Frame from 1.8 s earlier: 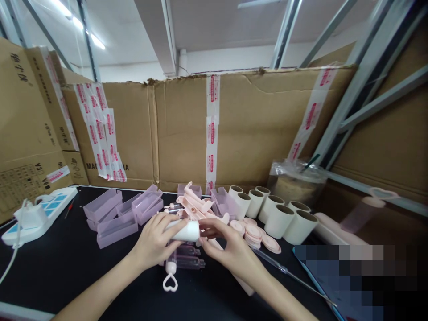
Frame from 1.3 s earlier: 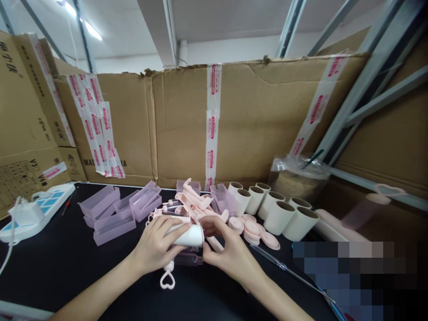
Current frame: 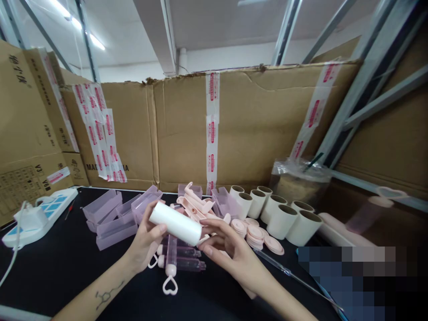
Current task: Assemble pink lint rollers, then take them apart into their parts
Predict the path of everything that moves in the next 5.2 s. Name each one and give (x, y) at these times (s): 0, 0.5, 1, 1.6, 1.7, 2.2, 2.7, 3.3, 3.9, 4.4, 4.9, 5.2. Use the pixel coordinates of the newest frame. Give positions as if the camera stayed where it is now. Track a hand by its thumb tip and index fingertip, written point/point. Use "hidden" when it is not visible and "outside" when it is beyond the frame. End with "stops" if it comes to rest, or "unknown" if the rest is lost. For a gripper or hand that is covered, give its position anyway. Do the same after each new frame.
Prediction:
white adhesive paper roll: (176, 224) (187, 232) (188, 233) (178, 220) (178, 221) (182, 226) (195, 253) (251, 211) (281, 189) (272, 204) (269, 207) (266, 207)
round pink end cap: (201, 236) (212, 238) (215, 239) (248, 219) (239, 222) stops
pink roller frame: hidden hidden hidden hidden hidden hidden hidden (173, 227) (173, 227) (172, 226) (173, 226) (190, 218)
left hand: (166, 222)/(162, 201) (179, 235)/(170, 215) (179, 238)/(171, 217) (168, 221)/(161, 205) (168, 223)/(162, 206) (171, 227)/(166, 211) (193, 252)/(187, 226) (184, 250)/(187, 245) (177, 240)/(176, 245) (180, 246)/(177, 238) (171, 243)/(173, 232) (176, 247)/(173, 231)
right hand: (204, 246)/(200, 225) (208, 242)/(207, 227) (213, 248)/(213, 233) (253, 222)/(256, 218) (244, 222)/(246, 222) (239, 224)/(241, 226) (191, 271)/(189, 241) unknown

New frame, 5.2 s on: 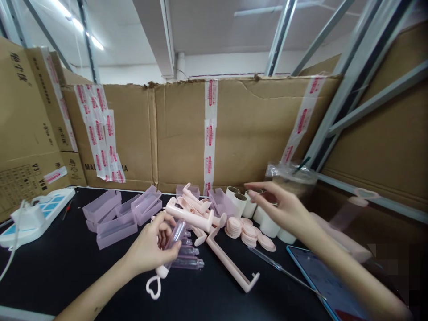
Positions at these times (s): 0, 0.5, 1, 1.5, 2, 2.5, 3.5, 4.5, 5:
purple handle with heart loop: (170, 250) (169, 234) (164, 242) (166, 257) (171, 264) (169, 263) (175, 259) (178, 243) (180, 241)
pink roller frame: (190, 217) (193, 217) (182, 228) (188, 266) (192, 272) (190, 271) (193, 250) (198, 201) (203, 199)
clear-handled screwdriver: (278, 267) (272, 261) (266, 255) (252, 253) (230, 251) (230, 255) (216, 279) hidden hidden
left hand: (177, 244)/(174, 229) (178, 238)/(178, 212) (173, 237)/(179, 233) (179, 270)/(186, 254) (189, 279)/(191, 268) (187, 276)/(187, 268) (189, 270)/(188, 242) (187, 248)/(195, 227) (190, 255)/(191, 227)
right hand: (250, 192)/(246, 186) (235, 235)/(233, 241) (276, 259)/(276, 257) (253, 239)/(250, 246) (230, 248)/(225, 249) (230, 253)/(222, 252) (204, 260)/(197, 258) (204, 197)/(205, 192) (214, 191)/(212, 186)

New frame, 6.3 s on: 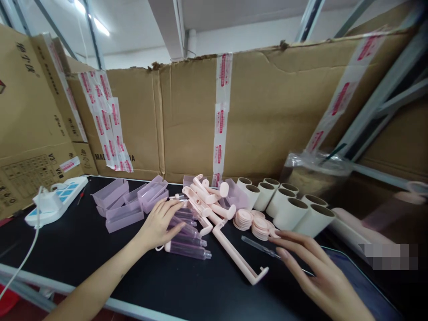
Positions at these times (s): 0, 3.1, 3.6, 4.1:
left hand: (182, 223)/(184, 203) (170, 203)/(173, 205) (170, 209)/(175, 209) (176, 219)/(183, 221)

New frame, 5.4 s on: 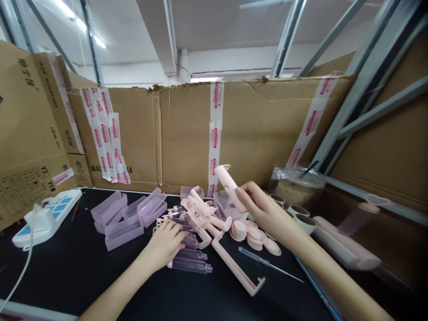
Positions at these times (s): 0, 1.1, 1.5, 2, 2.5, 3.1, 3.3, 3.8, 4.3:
purple handle with heart loop: (183, 240) (188, 238) (187, 243) (185, 251) (182, 263) (180, 256) (178, 273) (186, 283) (191, 280)
pink roller frame: (231, 189) (214, 234) (212, 237) (209, 241) (208, 253) (205, 258) (205, 279) (212, 288) (217, 286)
left hand: (185, 243)/(190, 232) (185, 246)/(192, 228) (187, 248)/(193, 234) (191, 250)/(193, 256) (193, 252)/(196, 271) (184, 266)/(182, 253) (181, 289)/(182, 272) (189, 292)/(192, 280) (195, 287)/(197, 269)
right hand: (237, 189)/(238, 198) (217, 245)/(208, 225) (214, 247)/(205, 226) (211, 255)/(202, 238) (209, 263)/(206, 264) (217, 248)/(207, 233) (238, 227)/(228, 220) (239, 228)/(229, 223) (257, 212)/(250, 209)

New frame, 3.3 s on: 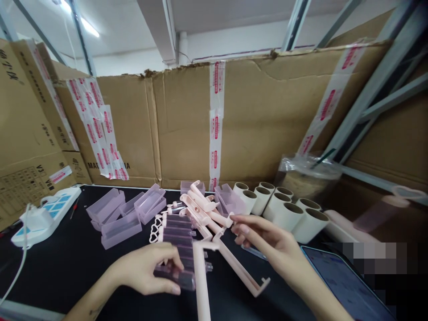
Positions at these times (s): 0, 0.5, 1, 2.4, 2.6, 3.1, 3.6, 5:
white adhesive paper roll: (247, 202) (247, 202) (247, 202) (190, 227) (189, 226) (188, 226) (192, 232) (191, 235)
round pink end cap: (242, 222) (242, 222) (242, 222) (242, 222) (242, 222) (242, 222) (224, 228) (203, 229)
purple handle with heart loop: (174, 276) (183, 285) (189, 281) (186, 278) stops
pink roller frame: (201, 284) (210, 291) (216, 288) (216, 293) stops
left hand: (176, 293)/(178, 274) (186, 294)/(189, 281) (193, 288)/(195, 269) (193, 241)/(190, 218) (190, 237)/(188, 217) (189, 236)/(188, 216) (193, 243)/(192, 221) (195, 246)/(192, 217)
right hand: (238, 227)/(228, 219) (240, 228)/(229, 221) (261, 210)/(253, 206) (228, 223)/(224, 216) (246, 212)/(249, 213) (243, 218)/(244, 217) (232, 224)/(231, 222) (211, 243)/(209, 241)

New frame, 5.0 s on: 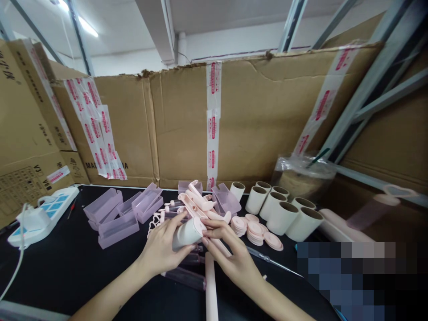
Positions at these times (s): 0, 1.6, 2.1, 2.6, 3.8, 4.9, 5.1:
white adhesive paper roll: (187, 234) (180, 215) (180, 213) (182, 216) (199, 250) (255, 214) (250, 214)
round pink end cap: hidden (237, 223) (251, 208) (209, 219) (210, 283) (284, 234) (284, 226)
round pink end cap: (199, 227) (159, 212) (158, 213) (161, 212) (187, 218) (223, 192) (215, 198)
purple handle with heart loop: (183, 277) (183, 277) (183, 277) (183, 277) (183, 277) (182, 272) (177, 264)
pink roller frame: (211, 287) (211, 287) (211, 287) (211, 287) (211, 287) (204, 267) (188, 230)
left hand: (190, 244)/(188, 216) (171, 213)/(168, 202) (171, 212)/(168, 200) (172, 213)/(169, 200) (188, 231)/(189, 215) (192, 274)/(197, 254) (191, 247)/(187, 225)
right hand: (207, 241)/(204, 239) (237, 220)/(239, 221) (244, 211)/(249, 207) (214, 220)/(222, 224) (207, 290)/(197, 220) (281, 230)/(244, 192) (286, 219)/(237, 188)

